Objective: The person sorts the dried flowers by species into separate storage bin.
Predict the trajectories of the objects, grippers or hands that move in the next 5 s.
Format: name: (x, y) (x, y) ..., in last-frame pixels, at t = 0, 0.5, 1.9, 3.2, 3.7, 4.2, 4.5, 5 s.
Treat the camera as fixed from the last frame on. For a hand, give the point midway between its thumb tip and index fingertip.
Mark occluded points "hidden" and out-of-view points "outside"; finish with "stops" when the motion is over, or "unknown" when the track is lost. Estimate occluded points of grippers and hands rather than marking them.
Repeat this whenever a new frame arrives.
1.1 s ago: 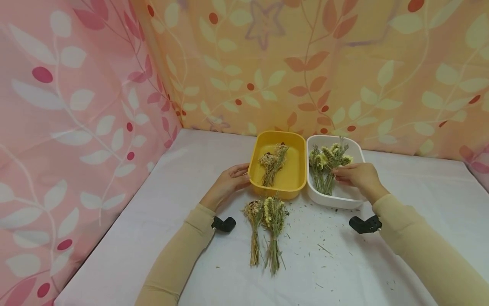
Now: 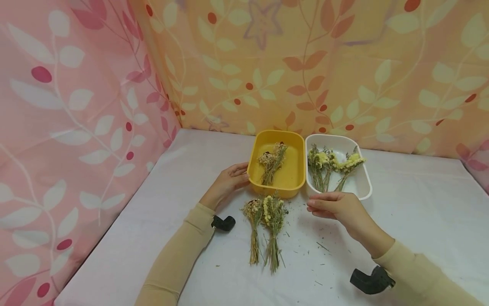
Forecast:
yellow dried flower bunch: (274, 228) (274, 228) (275, 227) (285, 227) (296, 219) (304, 210) (311, 202) (325, 179)
right hand: (308, 201) (299, 217) (274, 239) (281, 234) (294, 228) (301, 220) (306, 211) (322, 187)

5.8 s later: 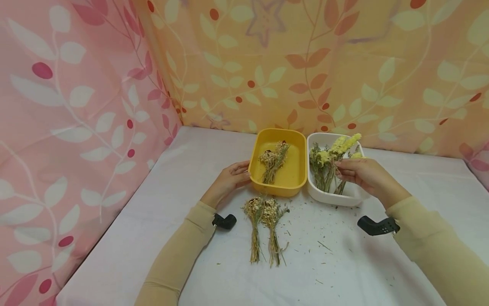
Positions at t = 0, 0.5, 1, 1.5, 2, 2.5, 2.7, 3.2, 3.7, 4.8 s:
yellow dried flower bunch: (336, 160) (332, 162) (329, 166) stops
right hand: (335, 164) (329, 167) (323, 173) (326, 174) (323, 179) (300, 201) (292, 209) (278, 228) (272, 232) (271, 223)

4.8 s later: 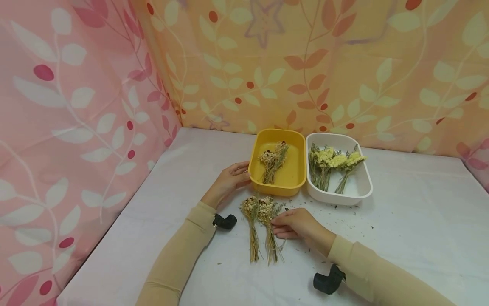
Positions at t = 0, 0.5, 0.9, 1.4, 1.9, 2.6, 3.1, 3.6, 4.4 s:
beige dried flower bunch: (268, 225) (275, 229) (286, 228) (289, 224) (288, 213) (280, 179) (273, 167) (272, 160) (271, 162)
right hand: (271, 223) (277, 228) (288, 229) (293, 225) (291, 212) (285, 179) (278, 164) (276, 154) (272, 159)

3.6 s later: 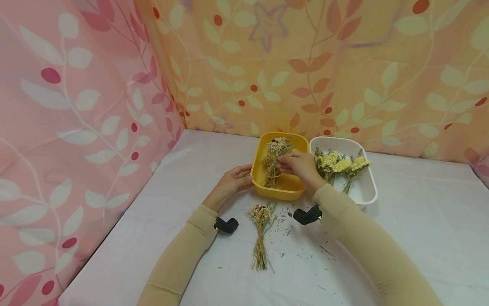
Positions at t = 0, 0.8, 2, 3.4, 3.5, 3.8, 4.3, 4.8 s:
right hand: (279, 157) (275, 162) (280, 188) (261, 239) (260, 239) (256, 243) stops

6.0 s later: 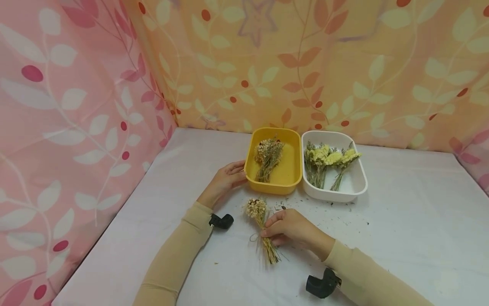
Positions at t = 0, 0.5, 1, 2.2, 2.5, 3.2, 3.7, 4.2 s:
beige dried flower bunch: (263, 229) (265, 222) (266, 207) (276, 164) (277, 158) (275, 159) (269, 163) (270, 163)
right hand: (261, 234) (265, 229) (264, 214) (276, 168) (278, 160) (275, 161) (270, 166) unknown

